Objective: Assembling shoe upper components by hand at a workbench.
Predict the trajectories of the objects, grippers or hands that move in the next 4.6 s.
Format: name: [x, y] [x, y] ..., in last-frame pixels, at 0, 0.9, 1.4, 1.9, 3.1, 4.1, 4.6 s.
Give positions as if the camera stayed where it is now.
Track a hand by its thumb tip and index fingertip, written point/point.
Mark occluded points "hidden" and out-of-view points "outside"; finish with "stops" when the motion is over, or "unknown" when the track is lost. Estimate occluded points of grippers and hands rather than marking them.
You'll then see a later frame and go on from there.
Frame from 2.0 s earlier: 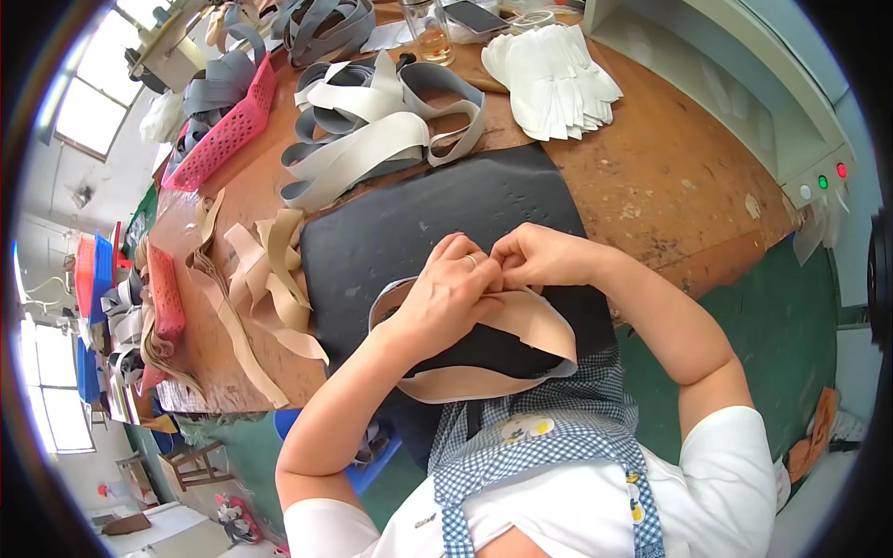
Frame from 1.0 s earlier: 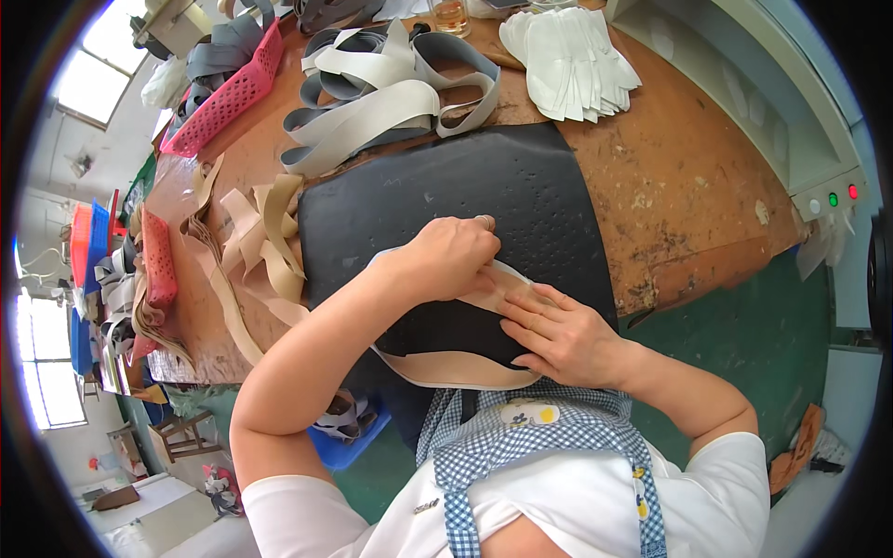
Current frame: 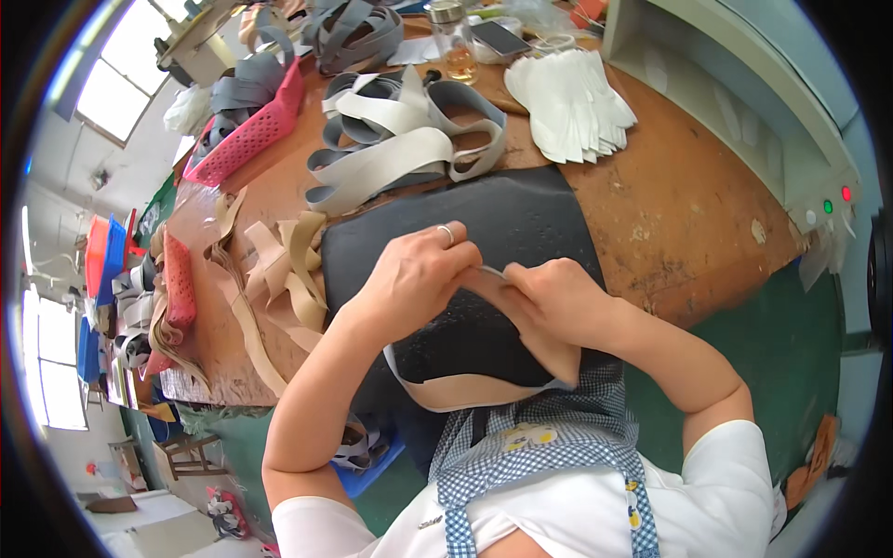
grey shoe upper loop with tan lining: [491, 290] [427, 277] [289, 428] [294, 459] [294, 435] hidden hidden
grey and white shoe upper loop: [470, 126] [470, 126] [470, 126] [470, 126] [470, 126] [489, 119] [512, 260]
left hand: [469, 276]/[471, 267] [346, 296]/[332, 264] [233, 398]/[230, 375] [245, 460]/[247, 453] [252, 358]/[245, 345] [388, 173]/[404, 147] [454, 312]/[436, 260]
right hand: [506, 301]/[517, 291] [497, 344]/[472, 290] [356, 411]/[339, 381] [362, 464]/[355, 447] [419, 385]/[407, 380] [523, 164]/[525, 157] [547, 223]/[528, 179]

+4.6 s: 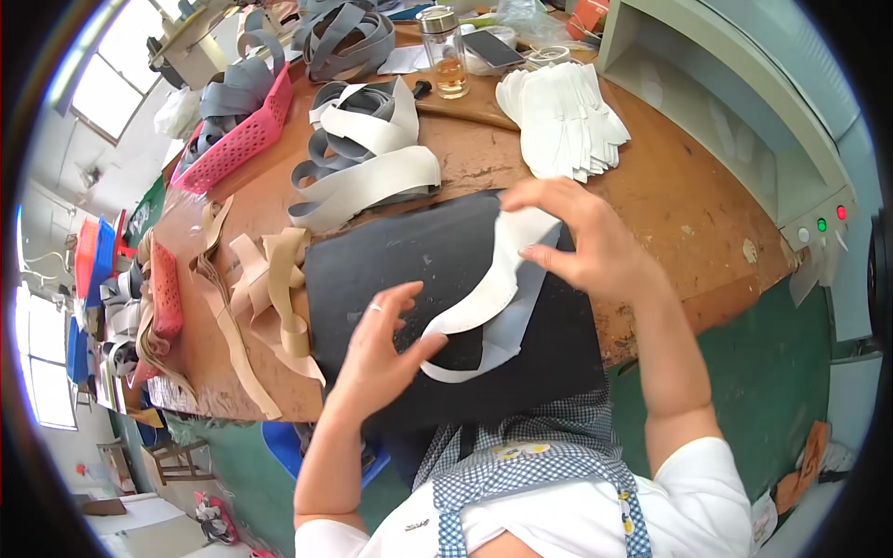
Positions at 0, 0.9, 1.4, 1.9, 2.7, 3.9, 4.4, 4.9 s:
grey and white shoe upper loop: [495, 296] [420, 282] [440, 282] stops
white heel stiffener piece: hidden hidden hidden [571, 123] [613, 83] [692, 75] [687, 83] [687, 83]
white heel stiffener piece: hidden hidden [655, 83] [655, 83] [655, 83] [655, 83] [660, 85] [678, 181]
left hand: [436, 340]/[418, 287] [371, 214]/[370, 209] [407, 266]/[399, 232] [510, 182]/[504, 170] [531, 164]/[527, 171] [579, 375]/[585, 364] [596, 371]/[598, 361] [631, 326]/[627, 241]
right hand: [533, 253]/[514, 208] [513, 287]/[494, 304] [569, 190]/[573, 179] [528, 148]/[529, 147] [606, 91]/[597, 92] [668, 105]/[670, 106] [665, 108]/[666, 113] [729, 159]/[729, 159]

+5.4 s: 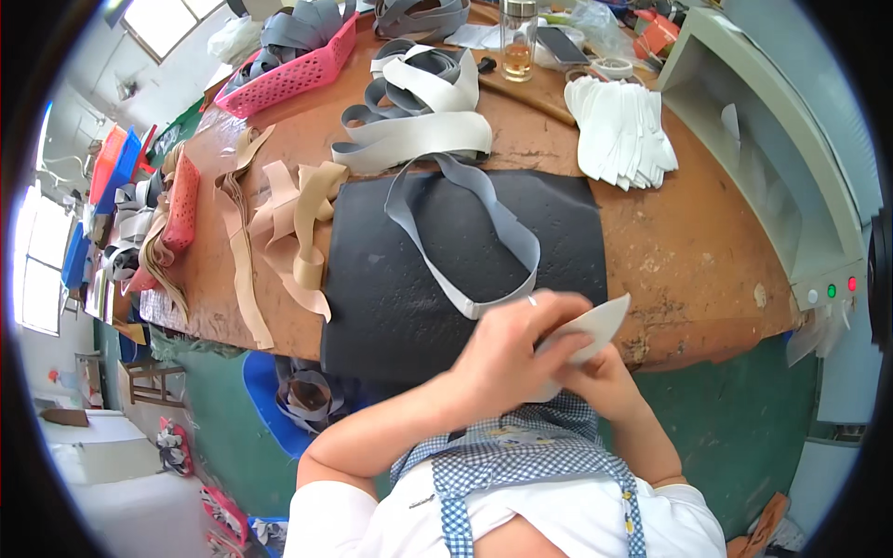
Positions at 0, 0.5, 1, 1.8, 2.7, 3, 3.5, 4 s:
grey and white shoe upper loop: [463, 234] [460, 230] [440, 231] [444, 229] [441, 230] [448, 235] [435, 229] [433, 227]
white heel stiffener piece: [586, 335] [532, 298] [529, 273] [505, 265] [504, 264] [543, 296] [508, 262] [501, 261]
left hand: [574, 338]/[576, 301] [479, 291]/[478, 285] [491, 266]/[503, 261] [474, 290]/[480, 275] [461, 273]/[474, 267] [463, 256]/[476, 255] [477, 260]/[492, 258] [475, 267]/[487, 265]
right hand: [552, 376]/[542, 349] [523, 314]/[519, 292] [515, 290]/[522, 256] [510, 271]/[509, 267] [490, 273]/[496, 261] [505, 311]/[510, 297] [504, 262]/[513, 239] [498, 262]/[506, 241]

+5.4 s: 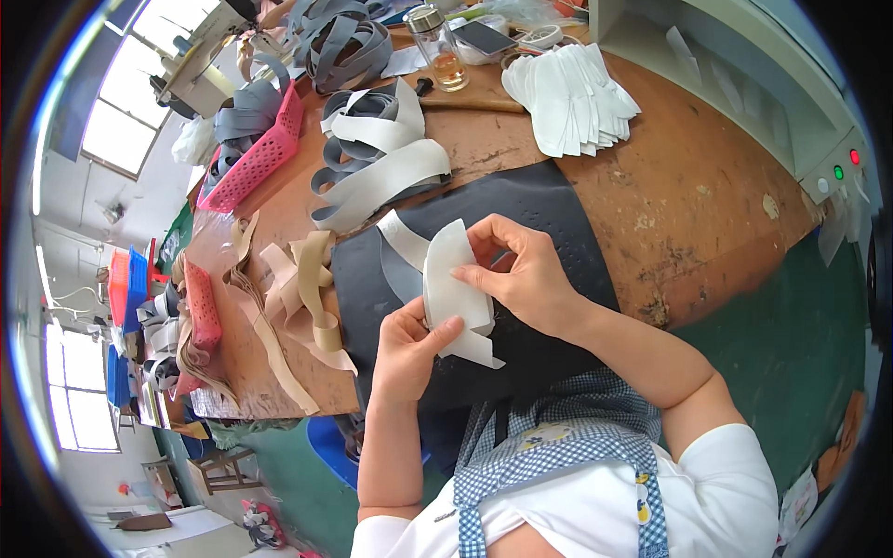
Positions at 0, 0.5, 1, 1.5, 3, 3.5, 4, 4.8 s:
grey and white shoe upper loop: [416, 265] [415, 270] [427, 270] [484, 267] [523, 252] [505, 263] [483, 257] [480, 240]
white heel stiffener piece: [455, 283] [465, 301] [451, 310] [502, 332] [528, 314] [510, 322] [490, 296] [482, 274]
left hand: [460, 321]/[461, 297] [476, 335]/[466, 296] [435, 352]/[428, 324] [452, 337]/[475, 351] [531, 311]/[522, 289] [519, 325]/[511, 284] [453, 281]/[471, 275] [496, 294]/[499, 271]
right hand: [459, 273]/[463, 254] [472, 268]/[481, 246] [507, 234]/[520, 193] [528, 360]/[515, 312] [525, 366]/[521, 350] [531, 386]/[517, 361] [522, 323]/[524, 325] [472, 238]/[506, 267]

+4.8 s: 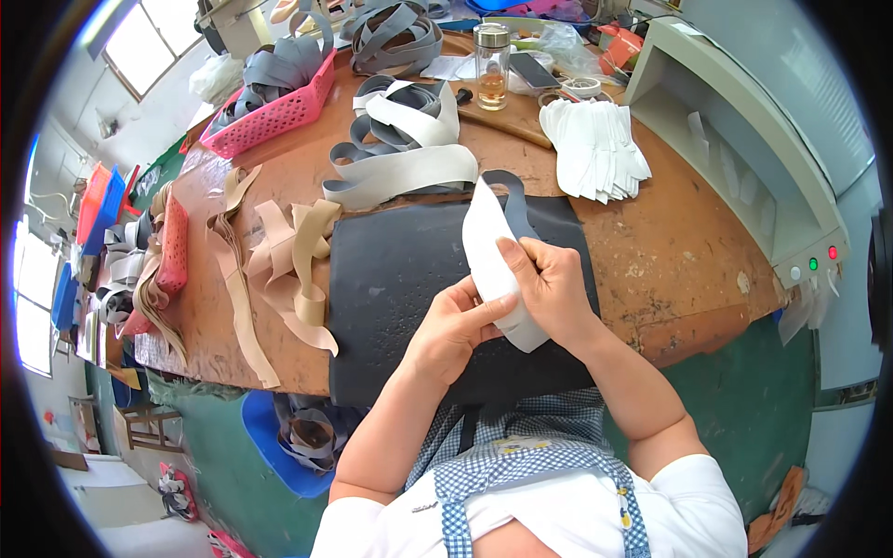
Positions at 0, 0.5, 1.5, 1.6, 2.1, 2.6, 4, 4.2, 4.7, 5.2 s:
grey and white shoe upper loop: [505, 244] [504, 226] [471, 234] [475, 233] [457, 258] [431, 263] [444, 260] [429, 275] [472, 286] [447, 279]
white heel stiffener piece: [500, 276] [504, 263] [468, 283] [474, 283] [444, 290] [450, 294] [458, 280] [453, 309] hidden hidden
left hand: [511, 297]/[510, 279] [501, 324]/[496, 281] [455, 284]/[457, 284] [463, 287]/[460, 289] [443, 291]/[438, 282] [431, 273]/[427, 267] [333, 284]/[336, 240] [350, 300]/[332, 248] [501, 413]/[512, 361] [498, 384]/[526, 347]
right hand: [503, 240]/[520, 275] [504, 200]/[517, 242] [478, 268]/[474, 282] [482, 280]/[485, 283] [457, 302]/[457, 293] [469, 324]/[473, 326] [555, 232]/[547, 220] [532, 227]/[526, 235] [513, 200]/[503, 198] [452, 186]/[443, 172]

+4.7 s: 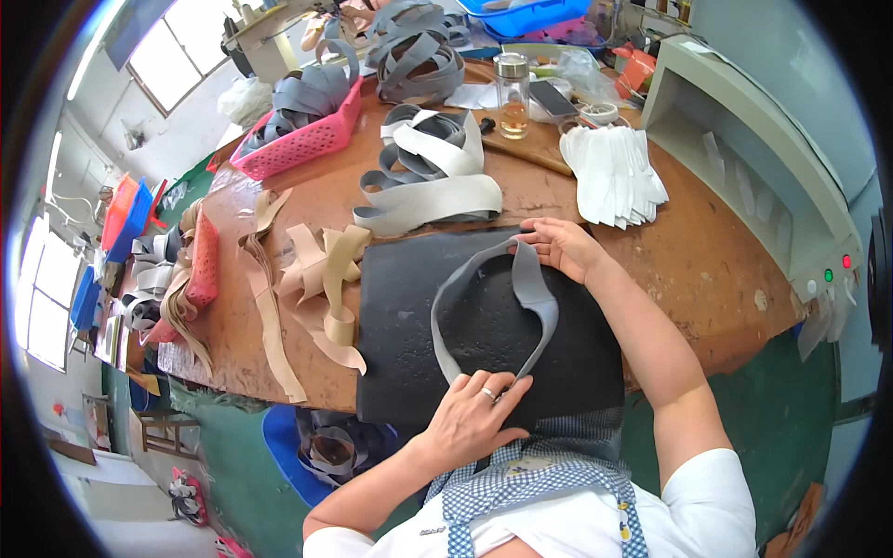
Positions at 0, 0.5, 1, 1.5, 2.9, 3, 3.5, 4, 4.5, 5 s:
grey and white shoe upper loop: [493, 310] [469, 302] [461, 307] stops
tan and beige lining strip: [339, 275] [339, 275] [339, 275] [311, 260] [390, 215] [363, 222] [609, 83] [619, 289] [621, 333] [636, 371]
left hand: [519, 431]/[530, 381] [516, 403]/[544, 368] [369, 294]/[350, 273] [322, 283]/[322, 274] [347, 251]/[330, 193] [378, 265]/[377, 219] [364, 223]/[330, 171] [577, 366]/[583, 363] [591, 381]/[588, 368] [558, 395]/[555, 362]
right hand: [532, 226]/[522, 224] [474, 213]/[465, 199] [543, 257]/[536, 254] [532, 262]/[522, 261] [450, 157]/[448, 159] [441, 150]/[437, 154] [554, 57]/[556, 56] [685, 146]/[665, 158] [621, 351]/[616, 367] [650, 349]/[661, 359]

